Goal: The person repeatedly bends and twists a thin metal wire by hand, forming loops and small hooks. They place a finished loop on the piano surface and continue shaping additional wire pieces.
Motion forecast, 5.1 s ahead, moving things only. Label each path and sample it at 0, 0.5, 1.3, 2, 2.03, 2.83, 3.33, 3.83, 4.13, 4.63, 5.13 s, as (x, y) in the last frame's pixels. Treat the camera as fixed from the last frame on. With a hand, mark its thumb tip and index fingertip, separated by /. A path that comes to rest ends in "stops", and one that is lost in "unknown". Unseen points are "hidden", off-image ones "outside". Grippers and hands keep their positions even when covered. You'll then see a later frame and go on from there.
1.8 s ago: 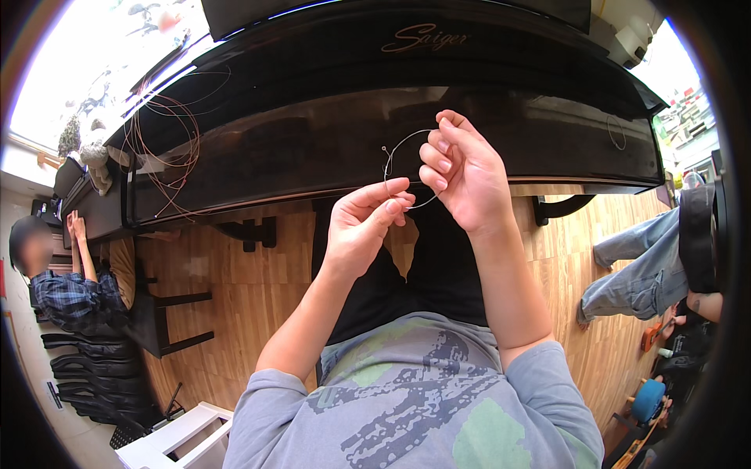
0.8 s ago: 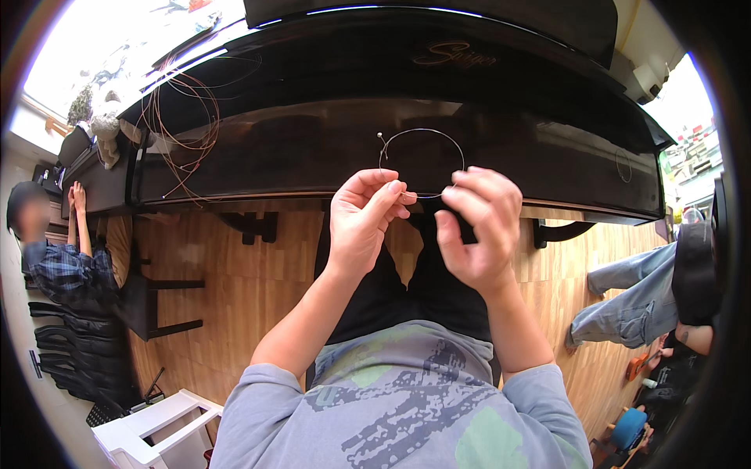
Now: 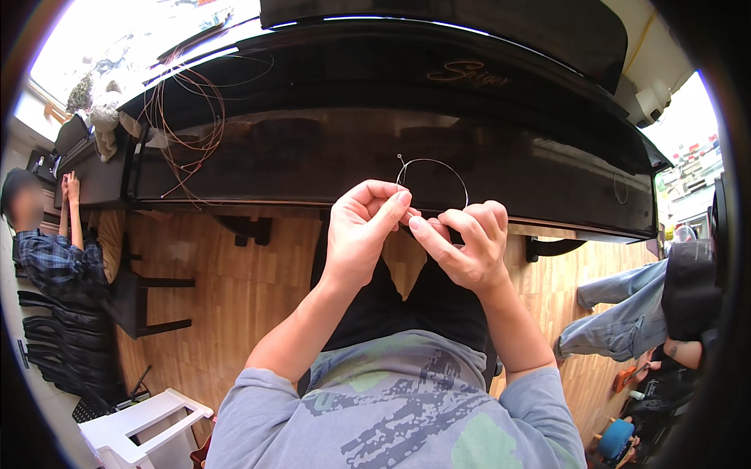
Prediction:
thin silver wire coiled into a loop: (432, 190) (430, 182) (428, 248) (420, 250) (421, 250) (414, 242) (414, 244) (414, 243) (413, 238) (417, 229) (451, 141)
left hand: (402, 196)/(404, 192) (405, 192)/(406, 186) (410, 217)/(410, 206) (399, 223)/(414, 220) (399, 222)/(414, 220) (397, 216)/(405, 217) (398, 214)/(414, 212) (402, 213)/(408, 211) (404, 211)/(403, 209) (401, 206)/(408, 194) (419, 133)/(423, 125)
right hand: (434, 220)/(416, 223) (431, 219)/(433, 214) (437, 226)/(433, 229) (435, 221)/(427, 231) (434, 221)/(427, 231) (430, 214)/(429, 222) (431, 214)/(433, 225) (429, 216)/(431, 224) (426, 220)/(426, 225) (440, 210)/(437, 214) (483, 130)/(476, 131)

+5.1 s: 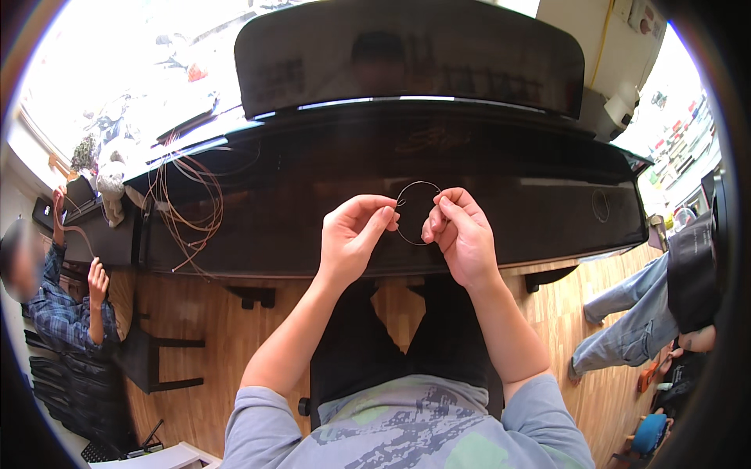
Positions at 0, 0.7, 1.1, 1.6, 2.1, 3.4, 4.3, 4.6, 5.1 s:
thin silver wire coiled into a loop: (419, 213) (412, 206) (410, 203) (413, 196) (412, 204) (404, 196) (576, 201) (597, 203) (573, 196)
left hand: (389, 212)/(393, 203) (386, 179)/(387, 170) (383, 178)/(383, 169) (388, 177)/(393, 165) (392, 183)/(392, 176) (390, 178)/(389, 171) (388, 192)/(388, 188) (390, 192)/(388, 191) (391, 197)/(391, 194)
right hand: (448, 197)/(441, 200) (414, 175)/(407, 180) (417, 173)/(410, 177) (416, 170)/(412, 173) (412, 173)/(410, 175) (427, 200)/(422, 199) (573, 218)/(576, 214) (587, 206)/(577, 208) (592, 201)/(586, 203)

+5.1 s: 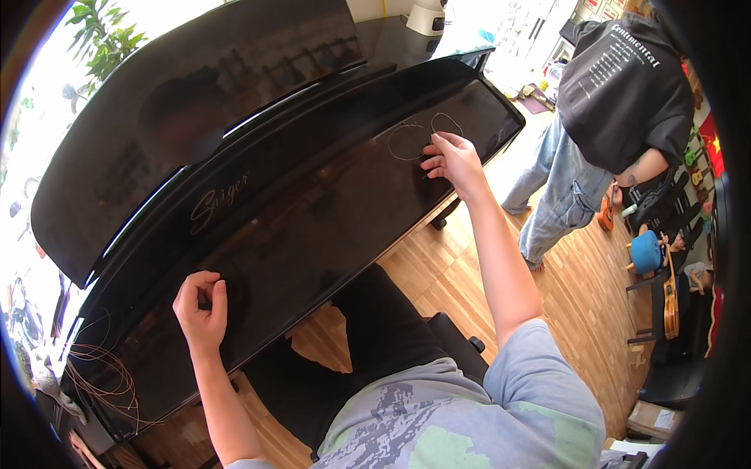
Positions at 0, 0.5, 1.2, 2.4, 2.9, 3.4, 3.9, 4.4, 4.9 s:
thin silver wire coiled into a loop: (410, 142) (421, 145) (427, 144) stops
thin silver wire with ball end: (93, 321) (93, 321) (93, 321) (93, 321) (93, 321) (93, 321) (92, 308) (116, 317) (152, 339)
left hand: (217, 280)/(214, 279) (219, 281)/(216, 282) (217, 280)/(217, 282) (426, 189)/(412, 152) (246, 353)/(240, 351) (143, 361)/(137, 351) (106, 317)/(103, 305) (140, 344)/(128, 331) (223, 383)/(209, 366)
right hand: (435, 134)/(431, 136) (423, 162)/(436, 142) (451, 145)/(454, 140) (427, 144)/(456, 122) (276, 308)/(280, 305) (249, 315)/(262, 315) (251, 319)/(260, 320) (249, 321)/(259, 322) (234, 333)/(241, 332)

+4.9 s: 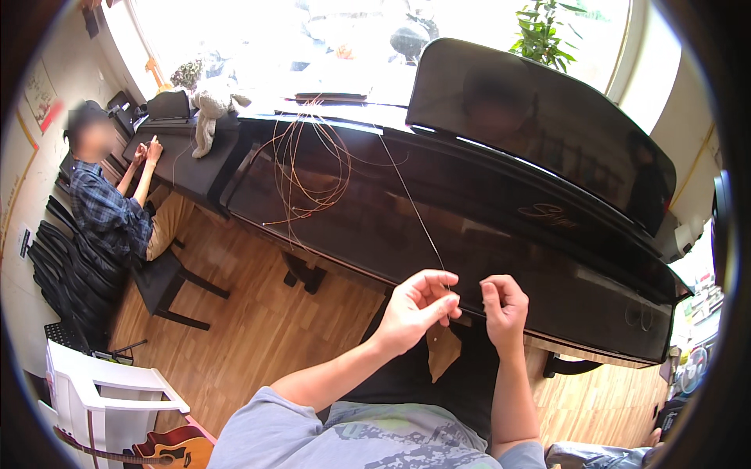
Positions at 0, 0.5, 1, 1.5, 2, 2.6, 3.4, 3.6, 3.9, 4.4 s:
thin silver wire with ball end: (417, 213) (412, 224) (416, 245) (400, 246) (437, 305) (498, 334) (507, 381) (522, 393) (482, 398) (519, 313)
left hand: (453, 299)/(454, 280) (448, 346)/(450, 333) (390, 285)/(413, 282) (399, 262)/(408, 264) (429, 294)/(432, 296) (460, 413)/(473, 401) (472, 339)/(475, 340) (487, 318)/(493, 316) (515, 340)/(514, 334) (500, 331)/(513, 324)
right hand: (485, 284)/(484, 288) (431, 285)/(425, 293) (435, 342)/(432, 345) (417, 388)/(417, 389) (418, 398)/(417, 394) (506, 369)/(502, 367) (517, 411)/(500, 409) (523, 418)/(503, 416) (495, 401)/(486, 392) (499, 339)/(508, 337)

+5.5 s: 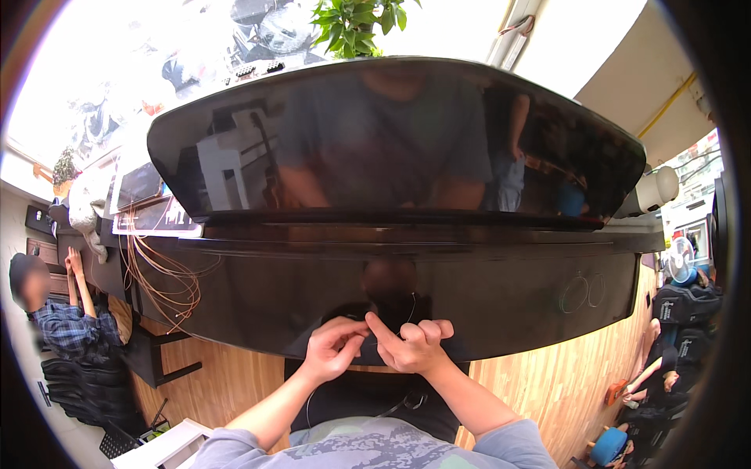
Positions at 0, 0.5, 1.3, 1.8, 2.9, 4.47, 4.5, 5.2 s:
thin silver wire with ball end: (373, 332) (377, 318) (376, 322) (383, 393) (398, 397) (390, 415) (391, 415) (394, 398)
left hand: (356, 337)/(365, 324) (367, 318)/(371, 315) (371, 324)/(369, 314) (381, 411)/(364, 388) (386, 398)/(389, 388) (392, 432)/(405, 419) (393, 433)/(405, 419) (390, 404)/(400, 387)
right hand: (384, 335)/(373, 317) (391, 319)/(384, 301) (394, 300)/(394, 297) (410, 380)/(405, 374) (432, 390)/(412, 375) (414, 402)/(404, 384) (415, 401)/(406, 385) (420, 409)/(414, 373)

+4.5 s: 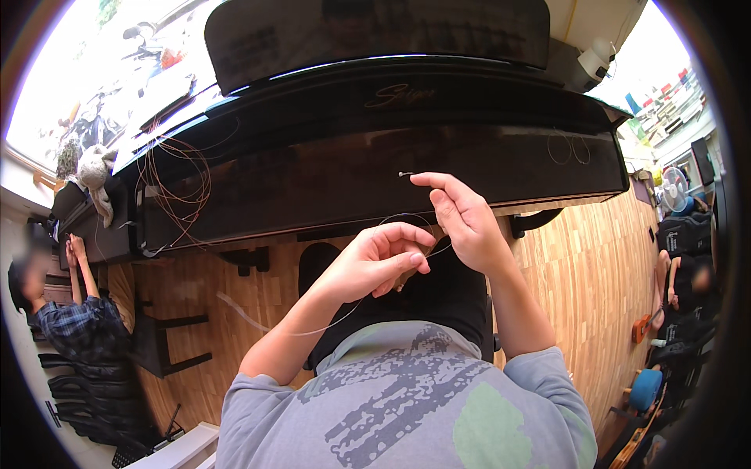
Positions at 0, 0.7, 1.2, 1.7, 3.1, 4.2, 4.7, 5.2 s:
thin silver wire with ball end: (413, 232) (412, 210) (393, 205) (405, 216) (398, 183) (405, 182) (394, 183) (402, 185)
left hand: (421, 255)/(430, 243) (409, 222)/(415, 200) (367, 184)/(378, 172) (387, 187)/(402, 173) (355, 171)/(377, 186) (366, 170)/(379, 175) (358, 166)/(368, 170) (352, 161)/(362, 164)
right hand: (432, 193)/(420, 191) (441, 199)/(425, 179) (529, 172)/(512, 176) (421, 188)/(417, 216) (429, 179)/(414, 199) (439, 174)/(420, 180) (422, 189)/(406, 192) (417, 344)/(430, 317)

